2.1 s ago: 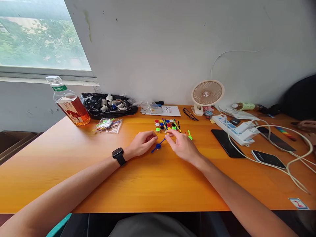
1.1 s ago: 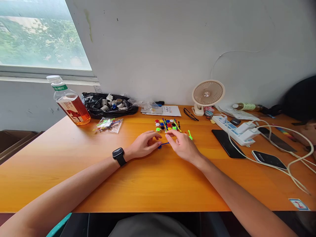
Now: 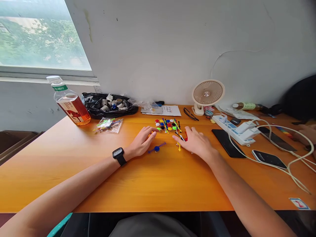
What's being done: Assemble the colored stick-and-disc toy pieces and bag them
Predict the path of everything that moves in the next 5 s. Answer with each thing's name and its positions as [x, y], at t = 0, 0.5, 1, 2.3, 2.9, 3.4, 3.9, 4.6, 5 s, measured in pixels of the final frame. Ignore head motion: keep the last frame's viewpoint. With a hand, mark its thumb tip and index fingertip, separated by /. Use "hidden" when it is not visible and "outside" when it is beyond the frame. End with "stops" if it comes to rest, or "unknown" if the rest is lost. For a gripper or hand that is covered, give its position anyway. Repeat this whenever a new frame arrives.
blue arrow spinner: [157, 149] [157, 149] [156, 148] [147, 144] [147, 144] [146, 145] stops
green arrow spinner: [181, 137] [176, 140] [167, 143] [156, 141] stops
black arrow spinner: [179, 136] [172, 138] [161, 142] [151, 143] stops
yellow arrow spinner: [179, 145] [174, 141] [170, 146] [163, 143] [164, 145] [162, 144] [161, 149] [161, 145] [159, 146]
red arrow spinner: [186, 139] [179, 142] [171, 146] [169, 144] [170, 144] stops
left hand: [156, 133]/[159, 134] [156, 133]/[160, 134] [160, 139]/[162, 134] [159, 147]/[160, 142] [158, 147]/[159, 143] [159, 147]/[159, 144] [159, 150]/[161, 142] [159, 148]/[160, 143] [156, 149]/[160, 142]
right hand: [175, 136]/[185, 132] [175, 142]/[172, 135] [163, 146]/[162, 135] [160, 148]/[159, 143] [161, 148]/[162, 143] [168, 149]/[164, 140] [166, 153]/[164, 143] [163, 147]/[163, 145] [163, 147]/[164, 145]

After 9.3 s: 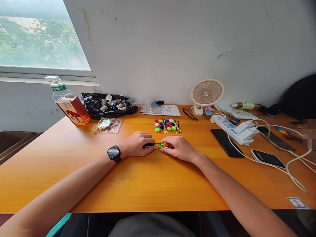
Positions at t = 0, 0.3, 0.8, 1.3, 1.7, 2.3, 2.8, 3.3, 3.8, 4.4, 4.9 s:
blue arrow spinner: [145, 146] [146, 147] [149, 141] [152, 135] [152, 137] [152, 140] [152, 141] [151, 145] [151, 138] stops
green arrow spinner: [160, 145] [160, 145] [159, 142] [158, 141] [158, 140] [156, 139] [163, 140] [167, 136] [166, 136] [163, 134] [164, 134]
black arrow spinner: [150, 145] [150, 145] [154, 143] [160, 136] [160, 138] [159, 140] [158, 143] [160, 134] [160, 135] [158, 138] [157, 139]
yellow arrow spinner: hidden hidden [158, 141] [162, 129] [162, 132] [162, 135] [162, 138] hidden hidden [164, 134] [164, 134]
red arrow spinner: [169, 145] [169, 146] [164, 147] [167, 143] [165, 145] [163, 149] [168, 148] [167, 143] [166, 145] [168, 143] [164, 145]
left hand: [156, 147]/[155, 146] [159, 149]/[159, 144] [156, 129]/[160, 135] [165, 140]/[164, 130] [167, 144]/[166, 130] [164, 144]/[166, 132] [159, 127]/[162, 131] [158, 140]/[156, 136] [156, 141]/[158, 134] [159, 150]/[162, 135] [154, 148]/[164, 138]
right hand: [161, 150]/[160, 145] [160, 149]/[159, 144] [155, 151]/[154, 142] [160, 144]/[157, 139] [158, 147]/[158, 144] [157, 150]/[156, 143] [155, 157]/[160, 143] [162, 137]/[163, 138] [162, 138]/[160, 137] [170, 127]/[166, 129] [166, 128]/[160, 133]

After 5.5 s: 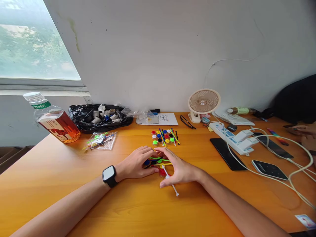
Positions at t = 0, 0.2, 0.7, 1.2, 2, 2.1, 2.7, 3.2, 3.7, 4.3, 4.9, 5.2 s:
red arrow spinner: [162, 172] [163, 169] [167, 167] [166, 168] [162, 172] stops
white arrow spinner: [168, 178] [170, 173] [167, 169] [165, 169] [168, 174] stops
small clear plastic bag: [133, 113] [133, 113] [133, 113] [133, 113] [134, 114] [135, 113] [145, 109] [148, 115] [150, 116] [156, 140] stops
left hand: [159, 171]/[161, 158] [159, 169]/[160, 161] [158, 166]/[161, 159] [158, 169]/[160, 162] [132, 122]/[134, 120] [132, 121]/[135, 116] [137, 103]/[137, 96] [133, 108]/[135, 97] [134, 108]/[137, 101] [145, 128]/[150, 114] [151, 129]/[152, 129] [150, 124]/[148, 126]
right hand: [162, 189]/[154, 151] [163, 180]/[156, 153] [159, 173]/[156, 159] [159, 173]/[157, 161] [163, 158]/[160, 153] [165, 155]/[162, 152] [160, 111]/[161, 102] [165, 117]/[163, 108] [166, 119]/[163, 108] [175, 124]/[161, 119] [157, 125]/[153, 117] [156, 123]/[154, 114]

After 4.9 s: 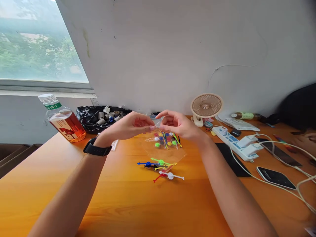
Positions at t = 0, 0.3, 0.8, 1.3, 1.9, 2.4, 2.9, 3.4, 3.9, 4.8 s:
small clear plastic bag: [162, 142] [161, 141] [148, 121] [149, 116] [147, 118] [155, 138] [157, 139] [159, 133] [158, 131] [138, 129]
left hand: [155, 131]/[156, 131] [154, 126]/[152, 128] [139, 100]/[134, 107] [134, 98]/[129, 106] [133, 100]/[130, 108] [156, 129]/[162, 125] [162, 143]/[164, 135] [151, 118]/[150, 121] [152, 124]/[155, 122] [140, 120]/[139, 122]
right hand: [160, 127]/[157, 119] [160, 125]/[158, 117] [167, 135]/[159, 117] [170, 107]/[161, 109] [163, 124]/[165, 104] [163, 123]/[161, 109] [164, 132]/[155, 117] [180, 121]/[156, 109] [167, 143]/[146, 117] [154, 156]/[155, 156]

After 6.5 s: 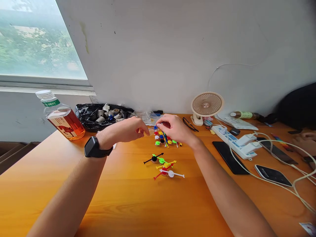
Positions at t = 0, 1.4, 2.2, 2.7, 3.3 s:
blue arrow spinner: [162, 133] [156, 131] [148, 142] [145, 137] [141, 137]
small clear plastic bag: [152, 130] [152, 133] [151, 135] [148, 130] [145, 128]
left hand: [141, 134]/[148, 136] [147, 132]/[151, 135] [144, 123]/[146, 125] [138, 123]/[140, 124] [137, 122]/[140, 124]
right hand: [158, 124]/[156, 128] [157, 127]/[156, 129] [156, 131]/[158, 133] [156, 128]/[157, 132] [154, 159]/[153, 161]

